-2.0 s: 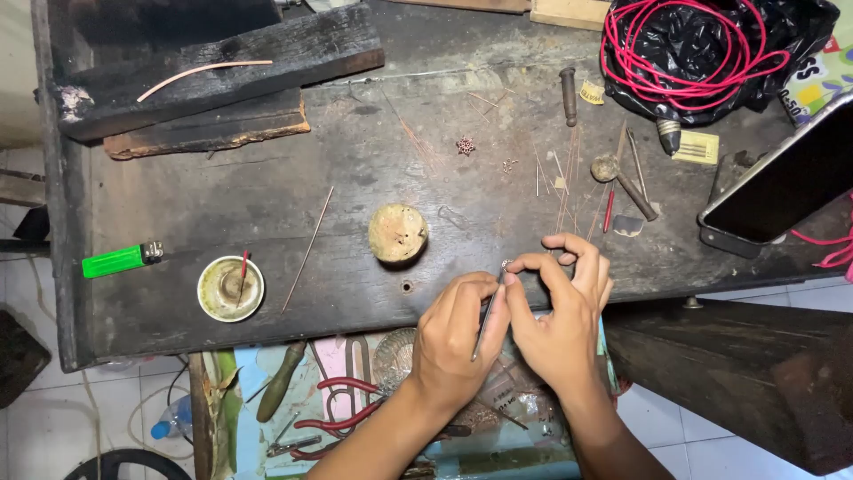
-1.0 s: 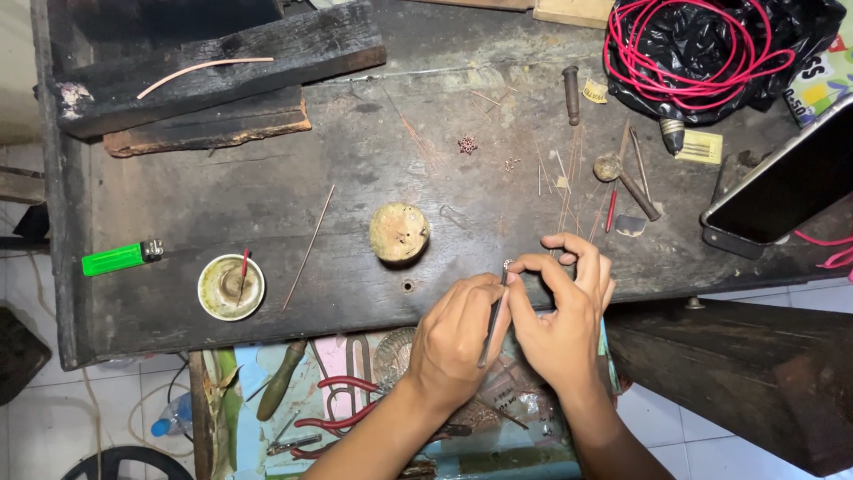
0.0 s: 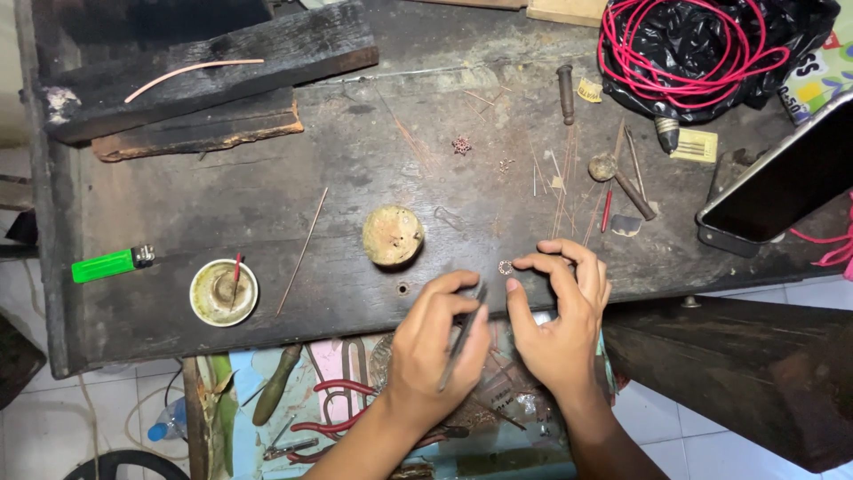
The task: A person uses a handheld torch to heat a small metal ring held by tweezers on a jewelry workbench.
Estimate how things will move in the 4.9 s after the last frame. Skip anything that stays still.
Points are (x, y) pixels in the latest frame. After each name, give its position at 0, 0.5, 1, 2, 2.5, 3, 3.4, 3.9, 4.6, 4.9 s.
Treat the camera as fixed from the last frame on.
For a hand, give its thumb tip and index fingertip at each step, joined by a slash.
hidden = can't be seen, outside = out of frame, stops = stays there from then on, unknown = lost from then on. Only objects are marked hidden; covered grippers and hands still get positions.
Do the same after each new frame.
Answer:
metal tweezers: (462, 336) (474, 251) (479, 241) (485, 238) (481, 242) (463, 329) (485, 315) (494, 308) (498, 311) (481, 318)
left hand: (483, 312)/(475, 307) (495, 273)/(503, 266) (493, 262)/(502, 258) (496, 261)/(504, 261) (496, 259)/(502, 258) (464, 361)/(485, 362) (482, 355)/(494, 356) (492, 345)/(503, 354) (495, 349)/(505, 356) (483, 357)/(495, 360)
right hand: (515, 283)/(515, 266) (515, 279)/(521, 270) (514, 280)/(519, 272) (514, 280)/(519, 272) (514, 281)/(519, 272) (529, 276)/(530, 270) (535, 274)/(534, 270) (539, 273)/(539, 271) (542, 273)/(538, 263) (547, 272)/(539, 262)

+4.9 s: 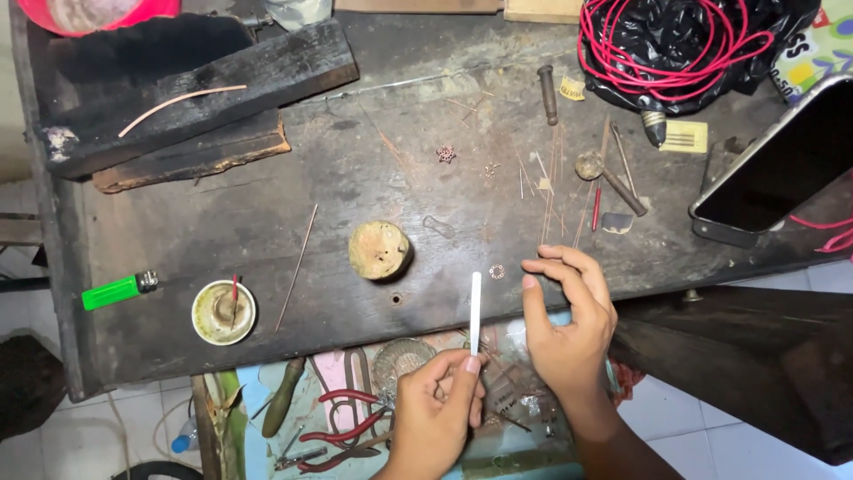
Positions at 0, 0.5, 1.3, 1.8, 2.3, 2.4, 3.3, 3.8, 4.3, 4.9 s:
metal tweezers: (475, 324) (472, 327) (488, 322) (491, 322) (492, 340) (485, 345) (481, 326) (487, 324) stops
left hand: (478, 363)/(491, 365) (474, 368)/(487, 363) (490, 365)/(504, 367) (494, 363)/(506, 366) (490, 380)/(502, 387) (487, 385)/(498, 389) (482, 367)/(496, 367) (487, 364)/(501, 368) (491, 367)/(504, 373) (488, 370)/(500, 382)
right hand: (535, 277)/(526, 266) (546, 291)/(506, 271) (538, 284)/(515, 271) (535, 282)/(514, 269) (535, 281)/(514, 269) (535, 281)/(514, 269) (529, 292)/(506, 285) (531, 285)/(511, 278) stops

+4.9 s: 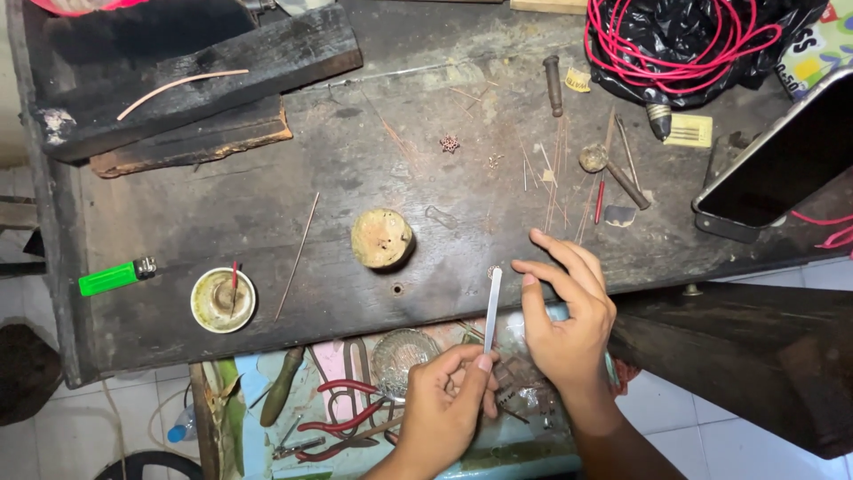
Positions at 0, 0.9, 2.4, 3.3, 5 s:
metal tweezers: (490, 320) (483, 325) (493, 327) (443, 357) (443, 357)
right hand: (534, 274)/(515, 269) (534, 275)/(516, 268) (532, 273)/(518, 263) (513, 284)/(508, 269) (318, 169)/(292, 127)

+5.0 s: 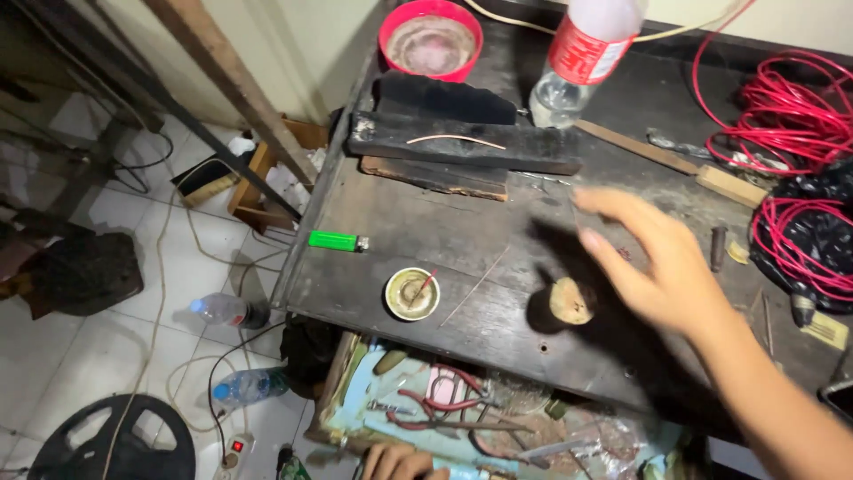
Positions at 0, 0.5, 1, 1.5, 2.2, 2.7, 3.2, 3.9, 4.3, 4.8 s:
straight copper rod: (476, 284) (476, 284) (476, 284) (476, 284) (486, 269) (491, 299) (613, 333) hidden hidden hidden
long black charcoal block: (464, 144) (464, 144) (464, 144) (450, 174) stops
blackened clay tile: (436, 175) (436, 175) (441, 179) (434, 209) (424, 210) (430, 210) stops
left hand: (437, 460)/outside (412, 263)/(399, 246) (424, 192)/(423, 197) (411, 222)/(413, 232) (453, 318)/(454, 300) (448, 354)/(455, 344) (578, 378)/(572, 380) (687, 420)/(679, 412) (403, 229)/(403, 225) (414, 229)/(412, 232)
right hand: (587, 239)/(580, 206) (459, 83)/(467, 85) (464, 80)/(465, 87) (462, 108)/(456, 110) (488, 118)/(478, 111) (497, 119)/(488, 113) (552, 125)/(542, 106) (598, 145)/(585, 120) (513, 117)/(501, 102) (482, 120)/(464, 108)

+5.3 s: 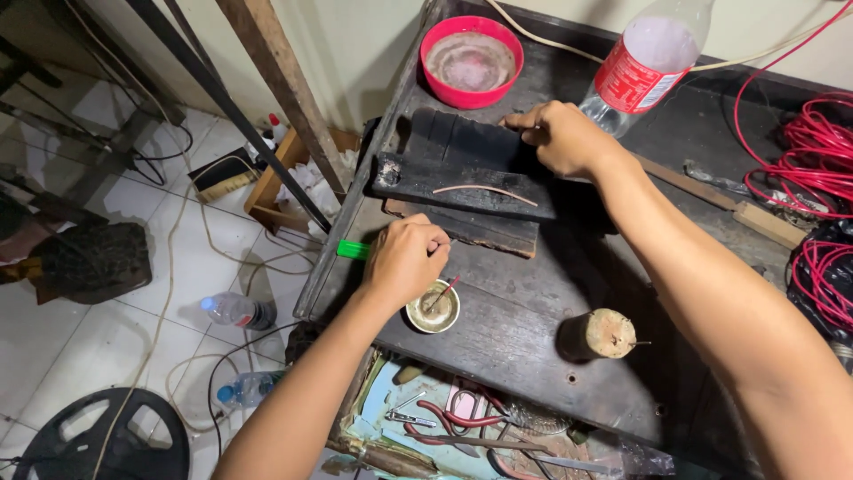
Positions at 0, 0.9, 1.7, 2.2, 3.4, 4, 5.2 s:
green lighter: (355, 249) hidden (423, 473) (428, 450) (520, 329) (212, 237) (341, 412)
small round flux cup with brush: (433, 307) (433, 307) (433, 307) (433, 307) (625, 414) (633, 376) (633, 376)
long black charcoal block: (490, 195) (507, 220) (499, 236) stops
blackened clay tile: (471, 232) (469, 252) (464, 267) stops
light blue tool drawer: (500, 436) (500, 436) (500, 436) (480, 453) (546, 463) stops
left hand: (444, 249)/(443, 251) (400, 261)/(405, 263) (452, 473)/(447, 445) (464, 465)/(434, 430) (537, 347)/(527, 324) (207, 228)/(197, 227) (381, 421)/(372, 433)
right hand: (525, 138)/(503, 123) (539, 172)/(518, 153) (533, 183)/(507, 162) (449, 371)/(465, 304) (611, 435)/(669, 406) (620, 401)/(697, 368) (423, 435)/(402, 397)

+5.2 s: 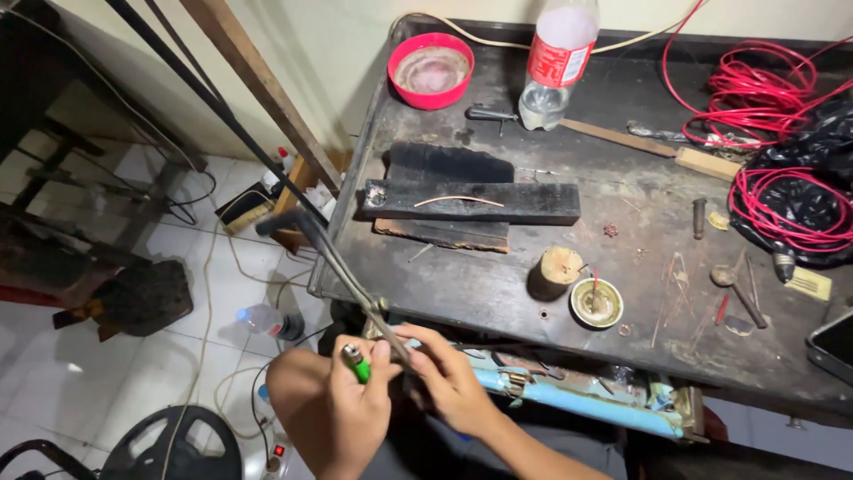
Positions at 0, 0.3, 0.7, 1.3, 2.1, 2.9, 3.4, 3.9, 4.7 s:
green lighter: (356, 363) (383, 308) (451, 275) (486, 258) (441, 333) stops
handheld gas torch: (367, 304) (500, 313) (504, 325) (498, 331) (394, 300) (374, 284) (374, 285) (373, 306) (370, 307)
left hand: (380, 348)/(376, 361) (397, 301)/(401, 308) (436, 244)/(459, 287) (473, 235)/(494, 261) (396, 332)/(383, 299) (379, 323)/(359, 300) (378, 330)/(356, 297) (371, 327)/(359, 301) (369, 329)/(358, 303)
right hand: (414, 354)/(396, 331) (508, 385)/(502, 366) (499, 405)/(527, 341) (486, 398)/(510, 332) (505, 379)/(508, 336) (537, 350)/(538, 347) (502, 379)/(508, 361) (495, 375)/(497, 364) (498, 366)/(498, 365)

